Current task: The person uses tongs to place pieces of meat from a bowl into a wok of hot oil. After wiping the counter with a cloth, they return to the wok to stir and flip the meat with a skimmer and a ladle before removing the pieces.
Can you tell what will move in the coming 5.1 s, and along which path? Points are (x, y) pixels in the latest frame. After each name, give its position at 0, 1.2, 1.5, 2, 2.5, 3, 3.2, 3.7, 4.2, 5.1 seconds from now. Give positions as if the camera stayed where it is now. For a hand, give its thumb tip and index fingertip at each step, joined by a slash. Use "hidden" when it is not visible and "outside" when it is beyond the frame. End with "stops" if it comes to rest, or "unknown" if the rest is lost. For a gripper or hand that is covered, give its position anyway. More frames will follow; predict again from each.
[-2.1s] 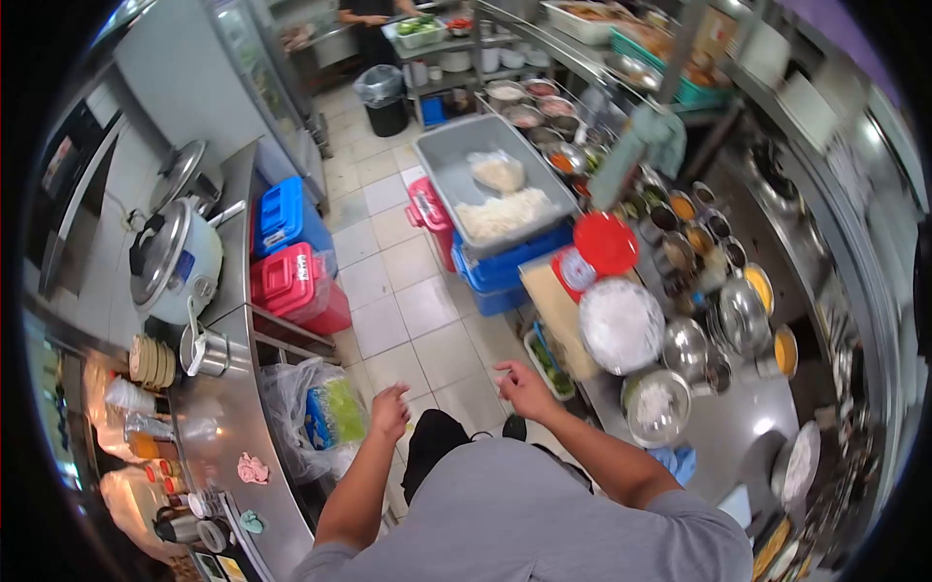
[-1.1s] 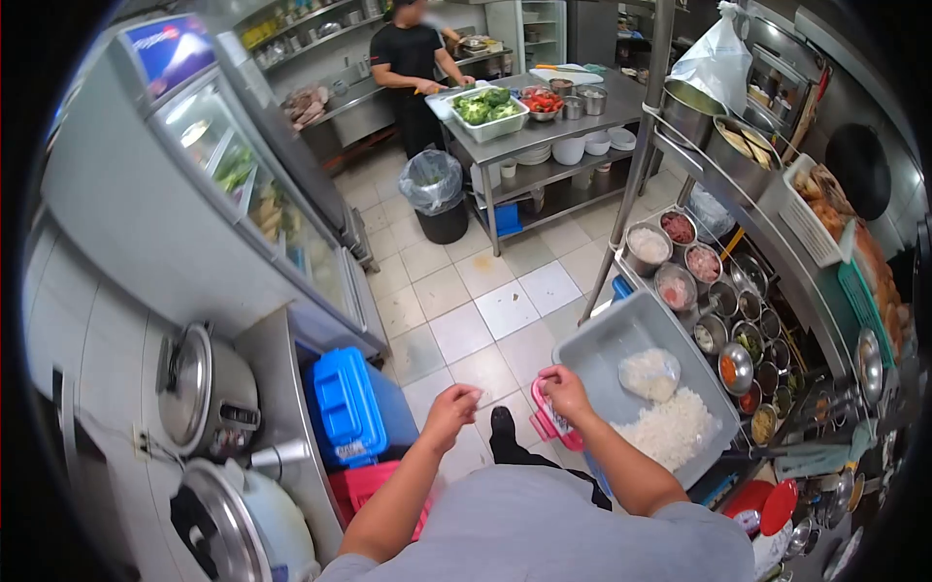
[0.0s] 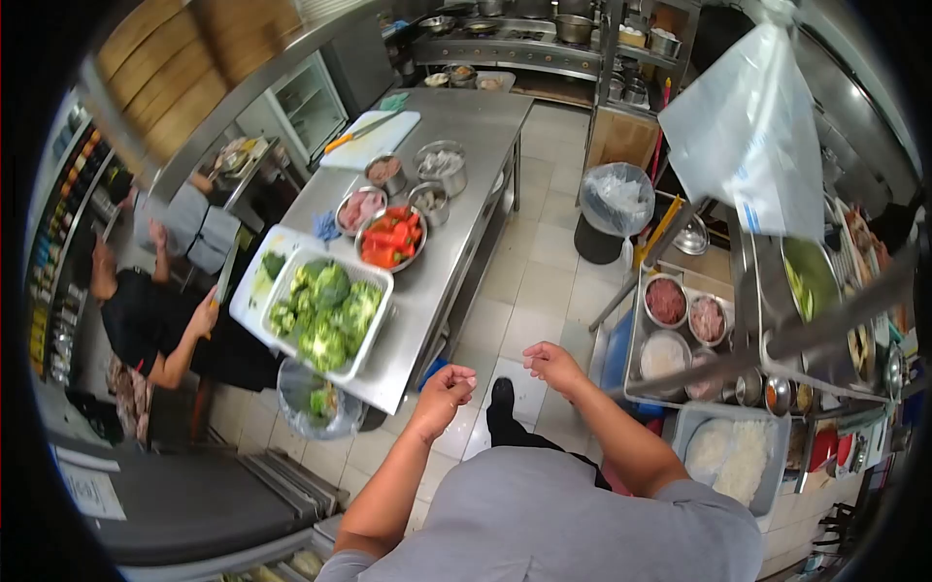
steel bowl of floured meat: hidden hidden hidden (890, 367) (890, 367) (890, 367) (890, 367) (890, 367) (889, 369) (874, 253)
left hand: (474, 383)/(473, 377) (644, 103)/(646, 108) (677, 126)/(680, 131) (742, 170)/(740, 176) (792, 188)/(791, 190) (849, 223)/(847, 226) (856, 237)/(855, 240) (862, 246)/(861, 246) (881, 280)/(879, 283) (848, 235)/(847, 236)
right hand: (528, 362)/(525, 354) (650, 16)/(647, 18) (714, 45)/(713, 49) (792, 176)/(797, 181) (802, 197)/(806, 205) (858, 242)/(857, 247) (877, 265)/(875, 269) (893, 317)/(888, 322) (882, 360)/(881, 363) (881, 270)/(878, 271)

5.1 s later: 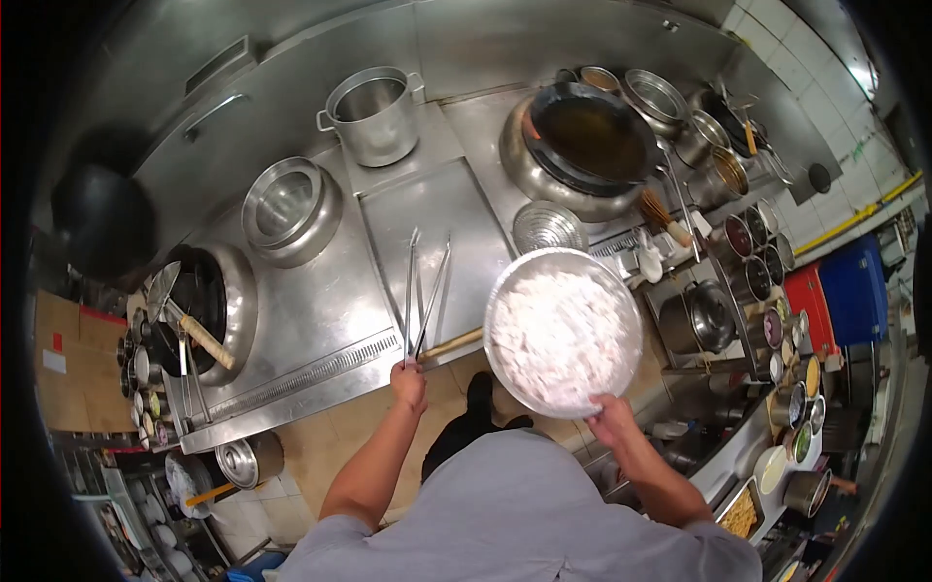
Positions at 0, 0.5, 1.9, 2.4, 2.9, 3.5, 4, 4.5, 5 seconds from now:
steel bowl of floured meat: (562, 332) (472, 275) stops
long metal tongs: (422, 295) (412, 347) hidden hidden hidden hidden hidden hidden hidden
long steel ladle: (676, 196) (676, 196) (676, 196) (673, 187) (679, 179) (695, 146) (668, 153) (678, 148) (659, 224)
left hand: (411, 357)/(414, 360) (418, 368)/(412, 370) (661, 289)/(648, 287) (651, 298)/(646, 303) (677, 189)/(673, 173) (660, 180)/(654, 179) (664, 191)/(659, 177) (726, 186)/(709, 180) (687, 240)/(672, 250)
right hand: (593, 398)/(588, 384) (505, 314)/(506, 316) (639, 287)/(634, 290) (700, 247)/(703, 236) (704, 225)/(703, 219) (738, 208)/(732, 192) (721, 203)/(719, 178) (720, 227)/(721, 207) (681, 238)/(681, 218)

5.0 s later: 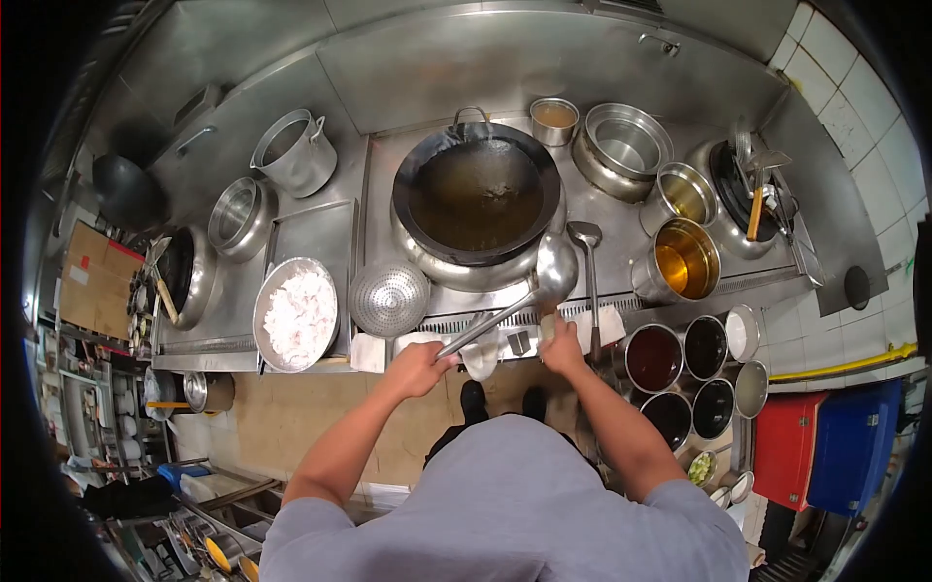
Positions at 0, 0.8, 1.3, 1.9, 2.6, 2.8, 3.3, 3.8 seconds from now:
long steel ladle: (495, 317) (473, 306) (590, 216) (542, 231) (554, 229) (590, 217) (722, 213) (739, 237)
bamboo wok brush: (549, 319) (601, 278) (580, 292) (558, 307) stops
left hand: (456, 358)/(441, 361) (447, 326)/(426, 325) (579, 283)/(575, 283) (513, 370)/(510, 365) (555, 394)/(559, 373) (560, 397)/(564, 372) (571, 394)/(571, 371) (571, 394)/(573, 367)
right hand: (543, 340)/(560, 313) (602, 312)/(613, 296) (539, 348)/(570, 297) (552, 292)/(552, 263) (596, 239)/(561, 237) (647, 230)/(606, 224) (754, 227)/(732, 217) (750, 249)/(746, 247)

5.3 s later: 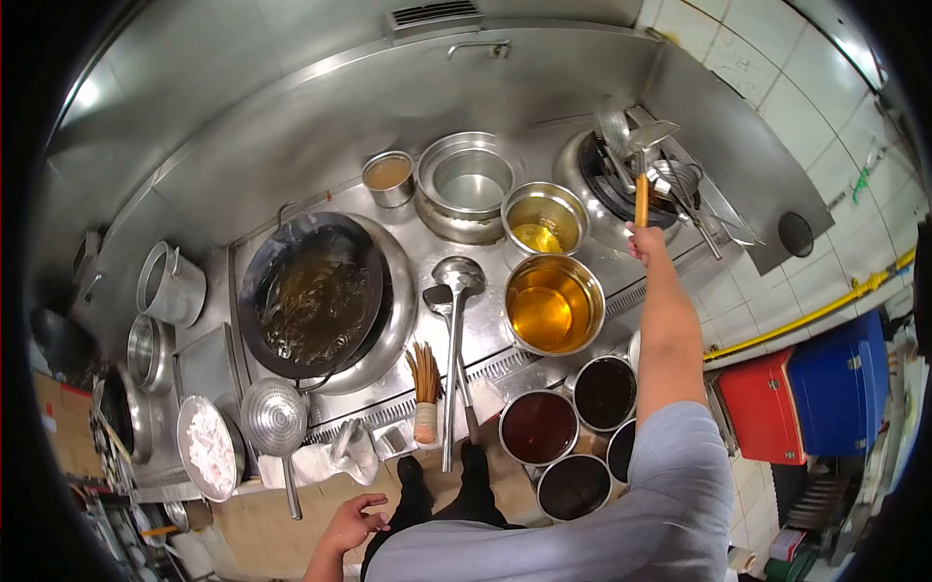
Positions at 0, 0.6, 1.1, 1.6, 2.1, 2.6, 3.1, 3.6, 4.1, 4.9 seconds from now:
long metal tongs: hidden hidden (199, 491) (199, 491) (199, 491) (199, 491) (196, 491) (131, 473) (177, 473) (185, 477)
mesh skimmer with wooden handle: (642, 172) (634, 171) (549, 261) (544, 254) stops
left hand: (385, 517)/(384, 500) (385, 513)/(382, 491) (314, 540)/(311, 518) (293, 562)/(292, 545) (321, 563)/(320, 548) (260, 549)/(264, 545) (195, 497)/(201, 496) (152, 493)/(163, 497) (191, 534)/(191, 525) (205, 488)/(209, 484)
right hand: (626, 222)/(631, 233) (673, 276)/(680, 248) (595, 367)/(597, 342) (441, 462)/(451, 459) (461, 440)/(461, 430) (388, 526)/(380, 508) (217, 549)/(211, 540) (184, 519)/(183, 507) (189, 501)/(184, 474) (199, 522)/(193, 502)

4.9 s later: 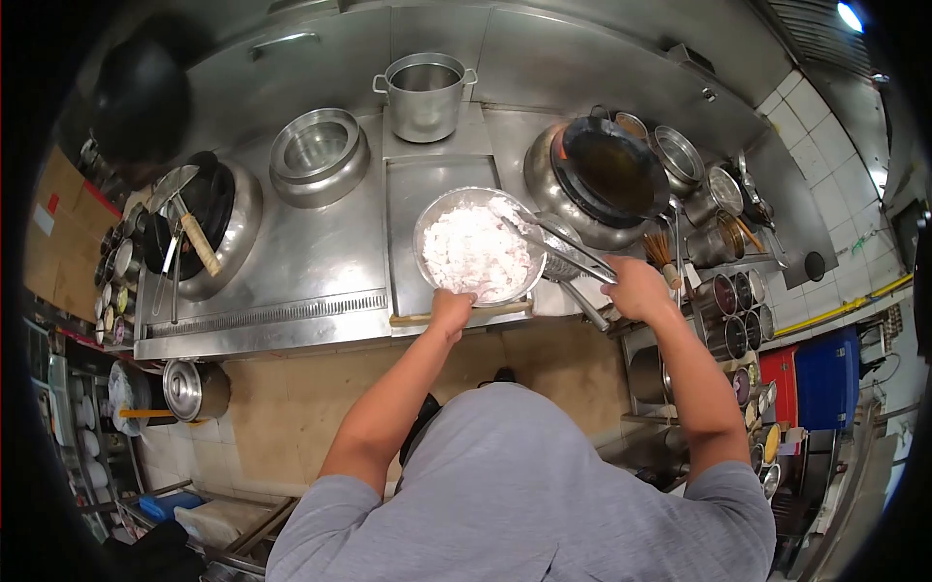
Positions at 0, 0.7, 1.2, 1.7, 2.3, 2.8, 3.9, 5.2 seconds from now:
long metal tongs: (558, 244) (654, 186) (650, 154) (531, 221) (638, 167) (589, 165) (637, 186) (628, 207)
floured piece of meat: (502, 208) (619, 174) (616, 170) (616, 170) hidden hidden hidden hidden
left hand: (473, 296)/(466, 296) (436, 359)/(429, 354) (394, 371)/(392, 368) (403, 334)/(403, 331) (433, 304)/(430, 302) (445, 288)/(438, 288) stops
right hand: (609, 287)/(608, 261) (682, 208)/(682, 206) (682, 187)/(684, 167) (585, 238)/(582, 223) (679, 185)/(676, 175) (636, 181)/(630, 166) (675, 210)/(675, 199) (666, 227)/(667, 214)

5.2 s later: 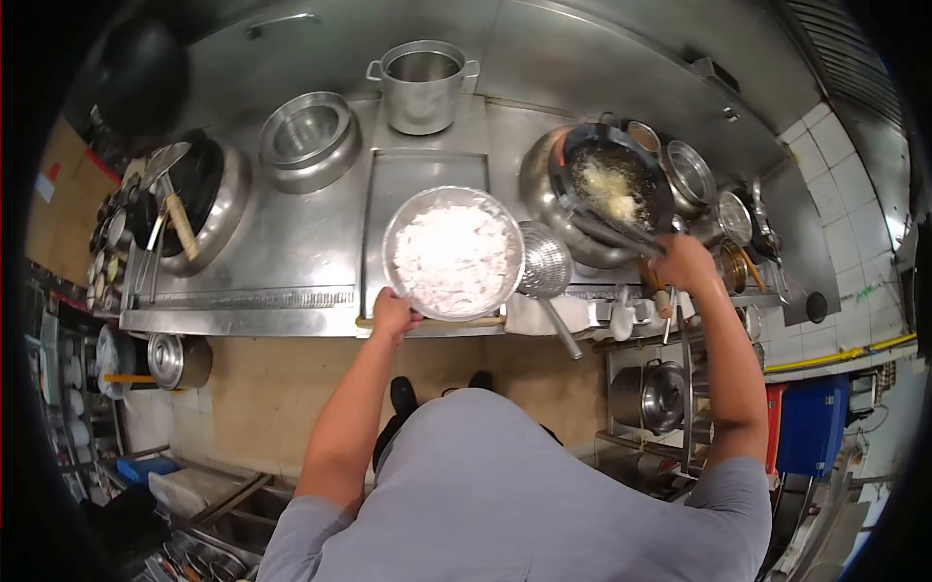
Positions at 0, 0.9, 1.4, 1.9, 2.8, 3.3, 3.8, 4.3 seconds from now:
long metal tongs: (619, 233) (658, 205) (573, 264) (603, 248) (590, 233) (602, 225) (640, 172) (550, 230)
right hand: (657, 263)/(661, 247) (689, 234)/(692, 230) (627, 282)/(624, 266) (651, 280)/(652, 263) (637, 251)/(630, 228) (656, 255)/(650, 239) (672, 202)/(674, 199) (609, 251)/(606, 237)

